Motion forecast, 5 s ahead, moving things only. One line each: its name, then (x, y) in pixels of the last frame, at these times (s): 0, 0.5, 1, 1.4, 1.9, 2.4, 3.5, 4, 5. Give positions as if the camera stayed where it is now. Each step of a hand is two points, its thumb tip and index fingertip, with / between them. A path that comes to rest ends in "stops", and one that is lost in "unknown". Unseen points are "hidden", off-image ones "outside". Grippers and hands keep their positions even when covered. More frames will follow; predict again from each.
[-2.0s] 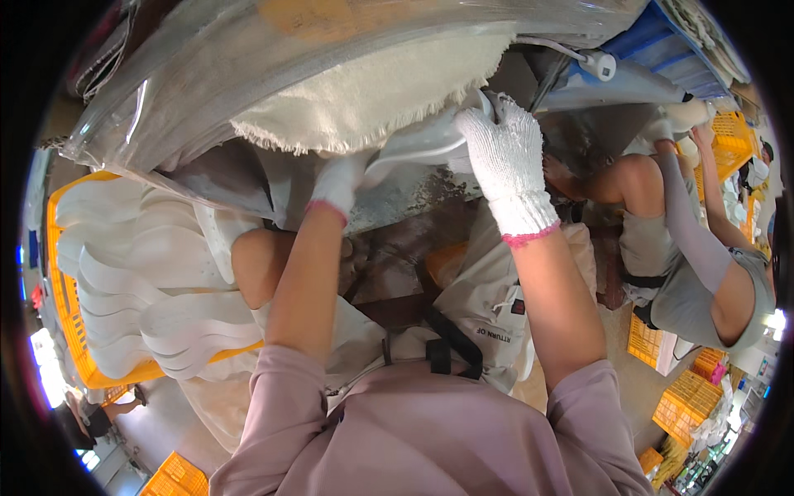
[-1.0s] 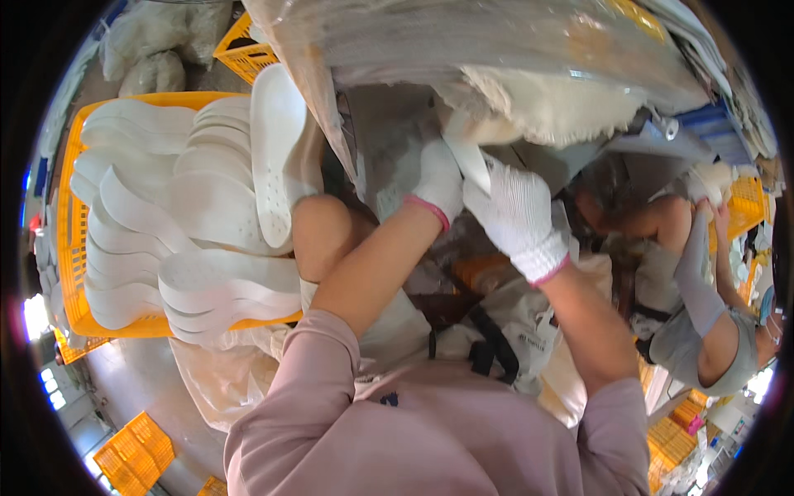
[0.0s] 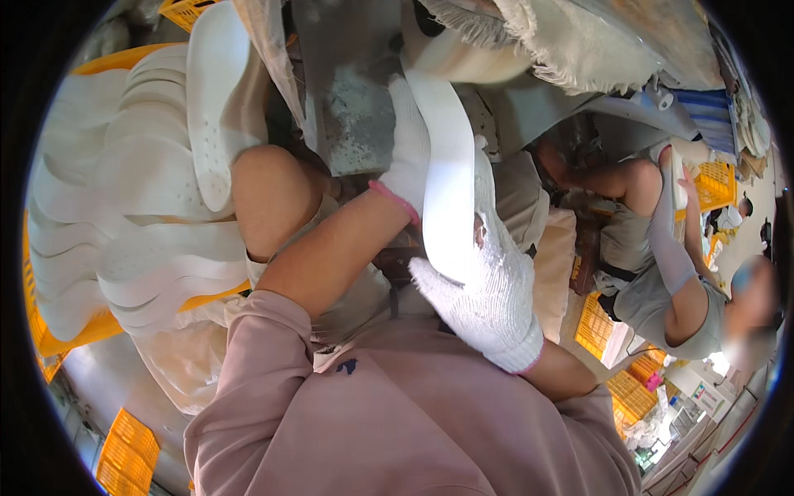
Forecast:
white shoe sole: (449, 174) (437, 115) (450, 171) (440, 105) (473, 156) (473, 195) hidden hidden hidden
white shoe sole: (216, 105) (216, 105) (216, 105) (216, 105) (216, 105) (216, 105) (182, 135) (391, 296) (445, 245)
white shoe sole: (171, 288) (171, 288) (171, 288) (171, 288) (171, 288) (171, 288) (171, 288) (171, 288) (163, 211)
white shoe sole: (164, 309) (164, 309) (164, 309) (164, 309) (164, 309) (164, 309) (164, 309) (164, 309) (135, 238)
stacked pair of white shoe soles: (174, 254) (174, 254) (174, 254) (174, 254) (174, 254) (174, 254) (174, 254) (174, 254) (202, 184)
left hand: (393, 89)/(453, 103) (409, 76)/(434, 84) (405, 82)/(437, 84) (398, 55)/(433, 56) (412, 87)/(496, 108) (392, 93)/(452, 86) (231, 154)/(184, 122) (358, 330)/(374, 275) (175, 236)/(156, 213)
right hand: (438, 251)/(457, 217) (417, 133)/(444, 104) (421, 154)/(449, 112) (444, 173)/(444, 137) (454, 230)/(453, 174) (490, 273)/(493, 239) (505, 269)/(513, 234) (481, 206)/(468, 186) (529, 242)/(527, 216)

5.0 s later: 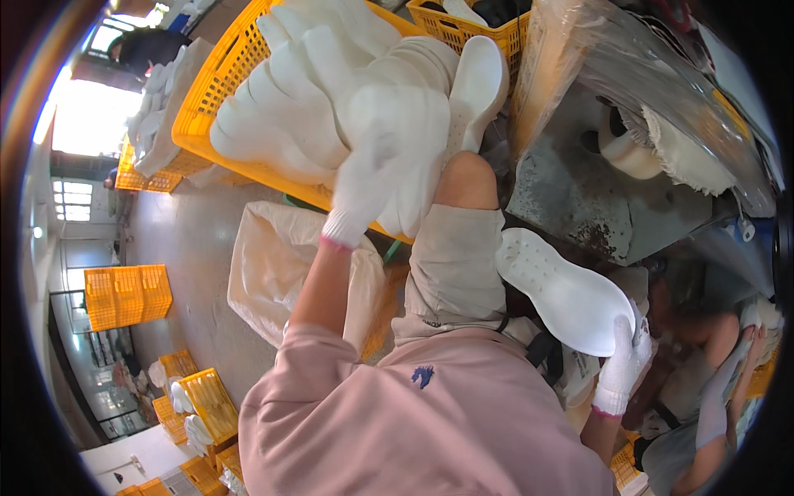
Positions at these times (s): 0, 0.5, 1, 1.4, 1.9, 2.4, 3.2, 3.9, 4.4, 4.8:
white shoe sole: (564, 293) (616, 276) (659, 207) (639, 241) (666, 202) (641, 244) (611, 195) (601, 226) (604, 202) (607, 192)
white shoe sole: (360, 139) (387, 138) stops
left hand: (395, 160)/(385, 138) (603, 244)/(609, 247) (621, 173)/(623, 176) (640, 232)/(636, 214) (637, 170)/(638, 174) (635, 221)/(632, 213) (597, 163)/(610, 183) (591, 166)/(621, 193) (585, 164)/(599, 182) (580, 166)/(606, 179)
right hand: (622, 319)/(628, 303) (631, 349)/(645, 333) (676, 227)/(673, 222) (667, 210)/(665, 213) (674, 220)/(691, 215) (653, 213)/(663, 203) (602, 212)/(611, 212) (570, 270)/(594, 247) (589, 208)/(611, 196) (594, 198)/(611, 195)

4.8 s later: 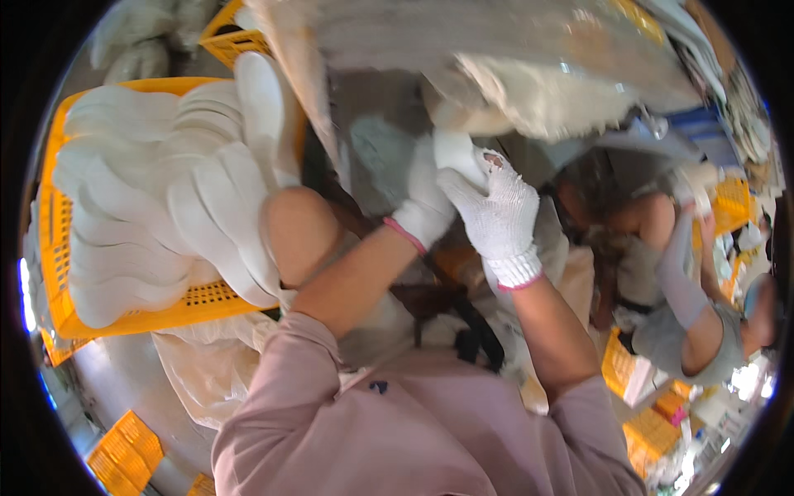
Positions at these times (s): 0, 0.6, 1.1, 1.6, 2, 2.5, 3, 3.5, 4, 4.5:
white shoe sole: (459, 161) (462, 164) (490, 189) (487, 217) (488, 220) hidden hidden hidden hidden hidden
white shoe sole: (217, 233) (217, 233) (217, 233) (217, 233) (217, 233) (226, 224) (167, 304) (192, 268) (296, 287) (332, 253)
white shoe sole: (201, 241) (201, 241) (201, 241) (201, 241) (201, 241) (210, 237) (143, 321) (172, 280) (271, 317) (261, 304)
stacked pair of white shoe soles: (244, 211) (244, 211) (244, 211) (244, 211) (244, 211) (258, 191) (211, 247) (279, 249) (252, 203) (252, 203)
left hand: (421, 135)/(458, 134) (418, 112)/(459, 100) (444, 124)/(512, 142) (432, 148)/(481, 145) (423, 138)/(451, 135) (250, 238)/(191, 227) (194, 323)/(172, 285) (200, 297)/(160, 264) (257, 297)/(239, 265) (288, 334)/(233, 269)
right hand: (445, 177)/(467, 160) (469, 217)/(474, 205) (471, 255)/(475, 202) (487, 301)/(495, 262) (540, 280)/(533, 246) (556, 308)/(565, 289) (277, 350)/(248, 259) (272, 329)/(253, 269) (337, 393)/(317, 283) (393, 347)/(371, 251)

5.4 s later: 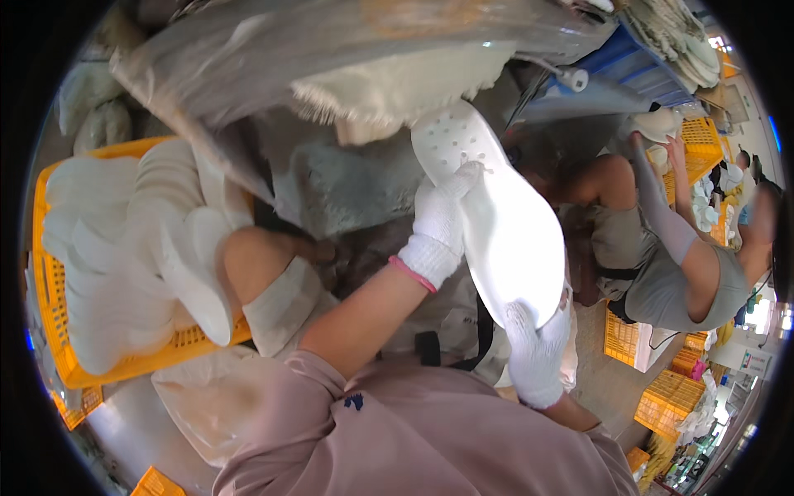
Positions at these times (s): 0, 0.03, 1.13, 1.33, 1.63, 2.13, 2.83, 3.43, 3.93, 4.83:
white shoe sole: (494, 217) (503, 211) (448, 119) (402, 164) (461, 160) (380, 169) (381, 191) (387, 182) (378, 172) (369, 197)
left hand: (451, 166)/(458, 161) (462, 158)/(470, 152) (423, 105)/(421, 115) (398, 165)/(386, 170) (453, 142)/(451, 140) (370, 126)/(390, 125) (345, 125)/(380, 119) (365, 140)/(395, 135) (346, 127)/(377, 130) (355, 159)/(344, 151)
right hand: (515, 287)/(531, 258) (528, 284)/(550, 253) (469, 122)/(484, 119) (451, 101)/(458, 112) (464, 215)/(457, 162) (390, 200)/(380, 174) (362, 198)/(358, 181) (381, 222)/(397, 201) (353, 192)/(375, 159) (359, 159)/(368, 154)

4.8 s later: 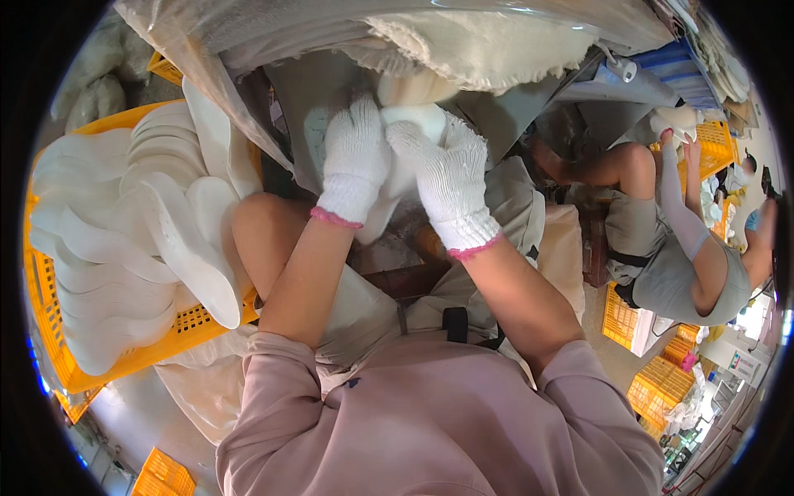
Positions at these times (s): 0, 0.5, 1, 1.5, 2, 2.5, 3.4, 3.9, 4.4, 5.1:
white shoe sole: (399, 167) (416, 156) (446, 197) (421, 161) (439, 163) hidden hidden hidden hidden hidden
white shoe sole: (192, 250) (192, 250) (192, 250) (192, 250) (192, 250) (187, 231) (457, 239) (540, 150) (457, 169) (466, 175)
left hand: (380, 125)/(367, 116) (401, 126)/(389, 113) (396, 113)/(416, 113) (363, 97)/(407, 97) (389, 114)/(443, 112) (217, 240)/(175, 238) (452, 281)/(444, 267) (485, 97)/(495, 96) (456, 159)/(449, 147) (482, 149)/(466, 139)
right hand: (394, 126)/(400, 121) (389, 146)/(423, 119) (398, 171)/(409, 129) (421, 228)/(425, 196) (442, 243)/(438, 228) (540, 278)/(547, 259) (550, 249)/(551, 231) (556, 201)/(570, 167) (489, 96)/(495, 86) (505, 80)/(502, 82)

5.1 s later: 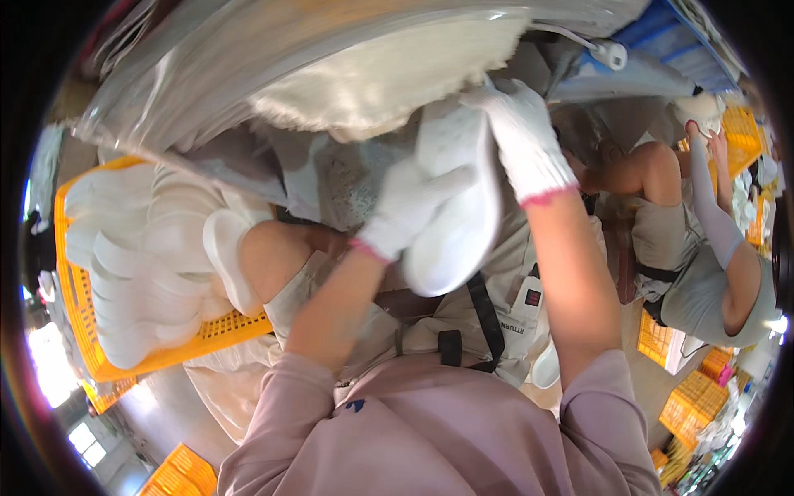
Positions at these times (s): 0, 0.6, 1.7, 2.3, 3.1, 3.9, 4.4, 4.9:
white shoe sole: (453, 196) (411, 199) (414, 206) (392, 155) (384, 207) (419, 236) (416, 198) (429, 229)
left hand: (468, 167)/(458, 157) (359, 133)/(397, 119) (374, 142)/(427, 144) (375, 129)/(404, 122) (379, 149)/(367, 133) (377, 141)/(403, 148) (383, 136)/(419, 138) (361, 135)/(396, 134)
right hand: (477, 91)/(485, 93) (417, 247)/(402, 214) (400, 278)/(416, 224) (366, 193)/(378, 153) (379, 164)/(384, 158) (393, 251)/(402, 198) (425, 299)/(430, 272) (422, 261)/(449, 226)

